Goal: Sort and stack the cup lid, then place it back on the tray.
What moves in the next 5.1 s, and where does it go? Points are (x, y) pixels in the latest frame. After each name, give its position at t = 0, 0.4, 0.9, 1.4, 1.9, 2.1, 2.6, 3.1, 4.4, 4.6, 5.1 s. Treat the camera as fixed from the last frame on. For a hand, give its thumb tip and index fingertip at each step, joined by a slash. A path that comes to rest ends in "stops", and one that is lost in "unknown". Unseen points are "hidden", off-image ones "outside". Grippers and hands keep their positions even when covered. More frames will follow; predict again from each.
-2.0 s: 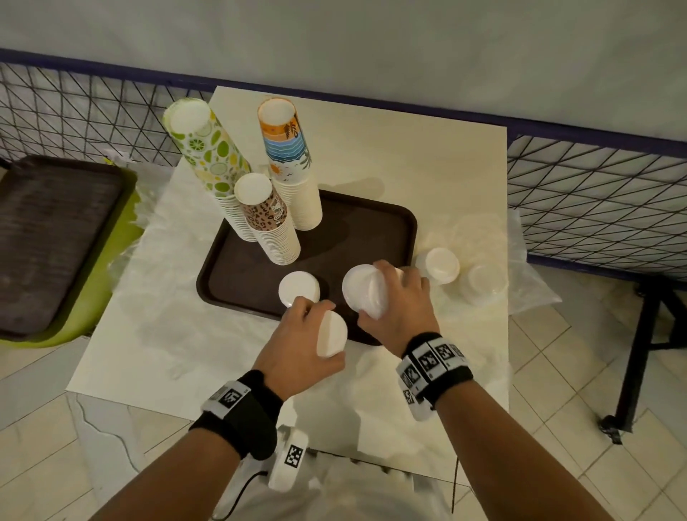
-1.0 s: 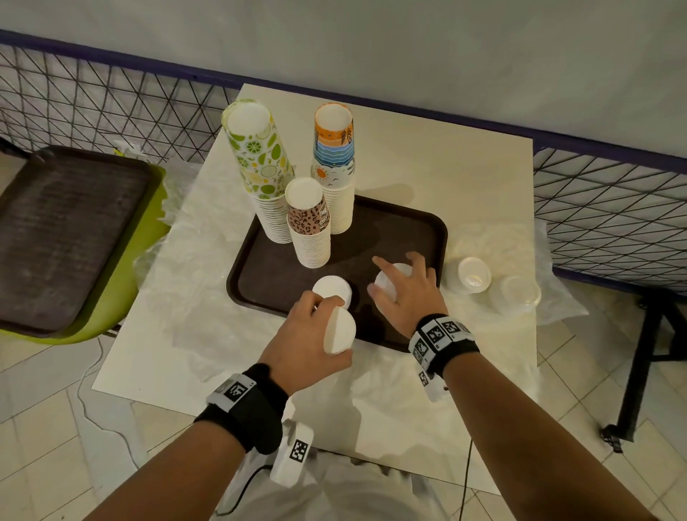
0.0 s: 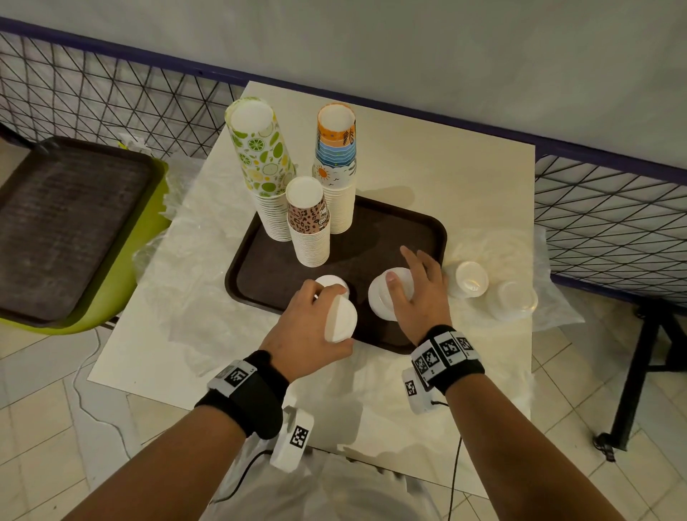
stack of small white lids: (339, 319) (339, 312) (324, 303) (323, 292) stops
left hand: (354, 342)/(342, 290) (354, 336)/(341, 281) (325, 316)/(315, 267) (319, 279)/(317, 278) (325, 280)/(325, 272) (324, 278)/(325, 273) (318, 280)/(321, 268) (317, 279)/(321, 275) (409, 273)/(383, 256) (404, 282)/(383, 275) (397, 291)/(377, 272)
right hand: (393, 275)/(404, 249) (363, 312)/(370, 296) (333, 305)/(343, 292) (332, 295)/(343, 286) (339, 298)/(350, 294) (341, 298)/(351, 294) (341, 300)/(352, 293) (338, 289)/(349, 292) (423, 311)/(411, 309) (419, 307)/(408, 312) (424, 287)/(406, 291)

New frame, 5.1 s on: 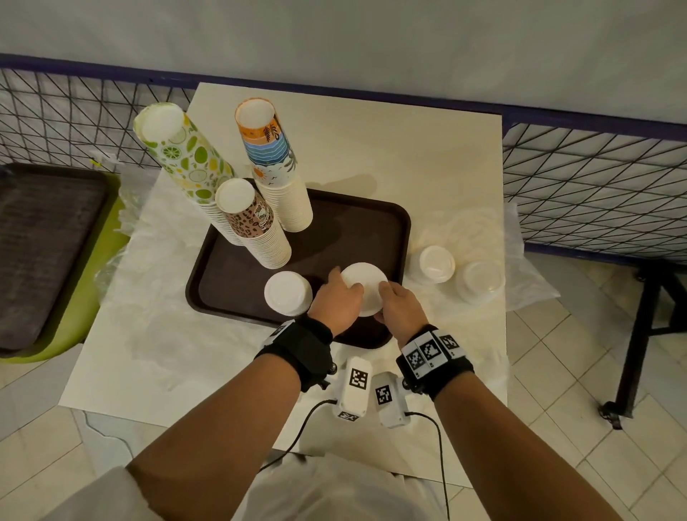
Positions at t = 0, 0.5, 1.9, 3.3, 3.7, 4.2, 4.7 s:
stack of small white lids: (434, 264) (434, 264) hidden (450, 271) (453, 262) (432, 264) (282, 306)
stack of small translucent lids: (479, 280) (479, 280) (479, 280) (472, 281) (488, 272) (488, 256) (343, 278)
left hand: (356, 286)/(338, 268) (360, 283)/(341, 263) (455, 287)/(451, 236) (448, 294)/(444, 252) (460, 289)/(447, 248) (441, 294)/(429, 244) (293, 335)/(274, 284)
right hand: (380, 280)/(367, 285) (381, 277)/(373, 287) (461, 290)/(491, 247) (459, 303)/(473, 262) (466, 290)/(491, 250) (468, 273)/(498, 227) (325, 302)/(340, 236)

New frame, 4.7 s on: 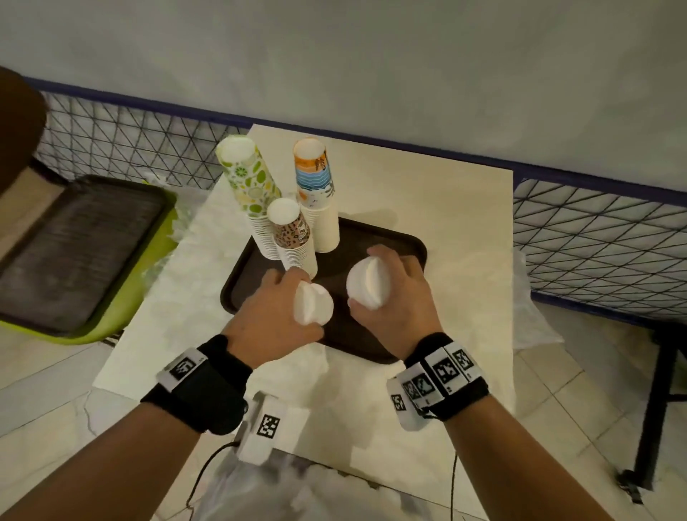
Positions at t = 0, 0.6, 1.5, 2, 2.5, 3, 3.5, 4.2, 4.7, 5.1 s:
stack of small white lids: (312, 304) (200, 284) (209, 278) (215, 271) (220, 266) (239, 276) (243, 278) (246, 279) (247, 279) (240, 276)
stack of small translucent lids: (368, 283) (235, 284) (239, 286) hidden hidden hidden hidden hidden hidden hidden
left hand: (319, 331)/(307, 286) (212, 305)/(203, 270) (216, 300)/(215, 263) (223, 299)/(226, 254) (209, 269)/(228, 243) (228, 267)/(238, 263) (233, 267)/(245, 266) (230, 265)/(242, 267) (232, 270)/(244, 275) (224, 263)/(235, 261)
right hand: (351, 302)/(369, 248) (226, 304)/(239, 262) (226, 306)/(245, 258) (219, 269)/(230, 256) (227, 269)/(243, 255) (246, 279)/(262, 267) (251, 282)/(272, 272) (244, 279)/(267, 276) (244, 281)/(265, 279) (237, 273)/(265, 274)

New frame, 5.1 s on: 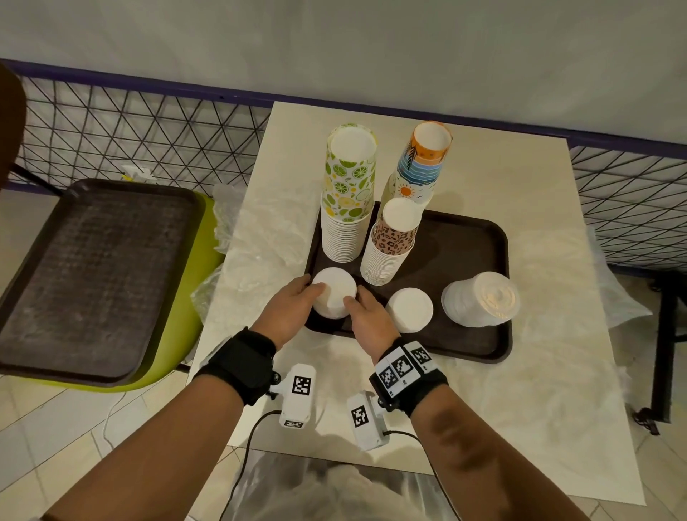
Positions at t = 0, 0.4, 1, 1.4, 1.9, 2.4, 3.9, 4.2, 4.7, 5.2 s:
stack of large translucent lids: (481, 300) (481, 300) (481, 300) (481, 300) (496, 301) (487, 299) (481, 304) stops
orange and blue paper cup stack: (414, 176) (414, 176) (414, 176) (414, 176) (414, 176) (414, 176) (414, 176) (414, 176) (415, 182) (439, 211)
left hand: (325, 281)/(314, 272) (314, 277)/(298, 253) (337, 298)/(316, 273) (439, 286)/(422, 255) (502, 280)/(465, 268) (500, 282)/(459, 297) (515, 293)/(480, 274) (460, 255)/(421, 219) (423, 233)/(404, 195) (406, 239)/(404, 197)
right hand: (338, 290)/(351, 283) (374, 307)/(373, 310) (348, 310)/(353, 302) (514, 308)/(517, 293) (518, 298)/(505, 318) (504, 287)/(489, 289) (551, 263)/(548, 242) (542, 206)/(556, 155) (411, 187)/(430, 123) (436, 210)/(452, 170)

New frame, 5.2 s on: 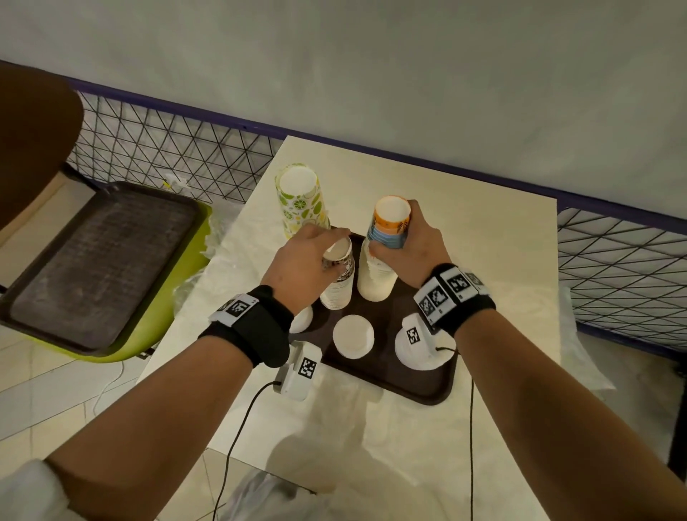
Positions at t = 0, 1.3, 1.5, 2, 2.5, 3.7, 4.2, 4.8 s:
green citrus-pattern paper cup stack: (303, 206) (343, 201) (340, 201) (336, 197) (341, 205) (393, 208) (444, 252) (452, 248)
orange and blue paper cup stack: (384, 247) (374, 268) (376, 268) (376, 268) (376, 268) (382, 263) (370, 253) (373, 251)
leopard-print paper cup stack: (337, 272) (330, 269) (330, 269) (331, 268) (315, 262) (308, 249) stops
left hand: (340, 267)/(344, 230) (350, 198)/(350, 147) (351, 198)/(343, 139) (345, 277)/(350, 233) (315, 261)/(332, 228) (395, 265)/(381, 225) (382, 250)/(371, 210) (384, 265)/(362, 224)
right hand: (370, 245)/(392, 212) (360, 259)/(377, 214) (362, 219)/(392, 182) (328, 172)/(329, 127) (332, 189)/(325, 157) (386, 215)/(378, 175) (454, 235)/(453, 183) (436, 267)/(471, 235)

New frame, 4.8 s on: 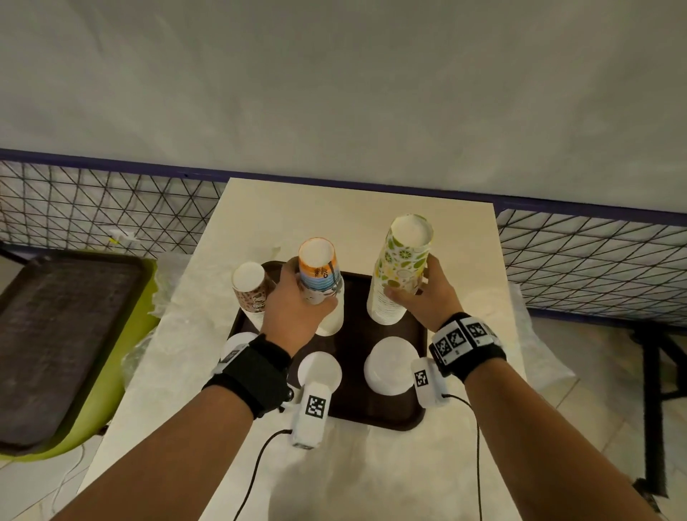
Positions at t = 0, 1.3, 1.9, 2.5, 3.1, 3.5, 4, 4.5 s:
orange and blue paper cup stack: (322, 286) (341, 270) (341, 270) (328, 272) stops
leopard-print paper cup stack: (253, 293) (253, 293) (253, 293) (271, 286) (281, 271) stops
left hand: (334, 299)/(306, 262) (354, 289)/(330, 259) (284, 277)/(275, 236) (276, 287)/(274, 247) (287, 270)/(286, 223) (252, 256)/(226, 204) (229, 343)/(226, 330) (239, 348)/(249, 349)
right hand: (385, 292)/(413, 255) (385, 309)/(408, 273) (402, 264)/(449, 214) (328, 266)/(320, 219) (322, 263)/(319, 213) (312, 261)/(320, 202) (250, 346)/(271, 335) (262, 344)/(268, 351)

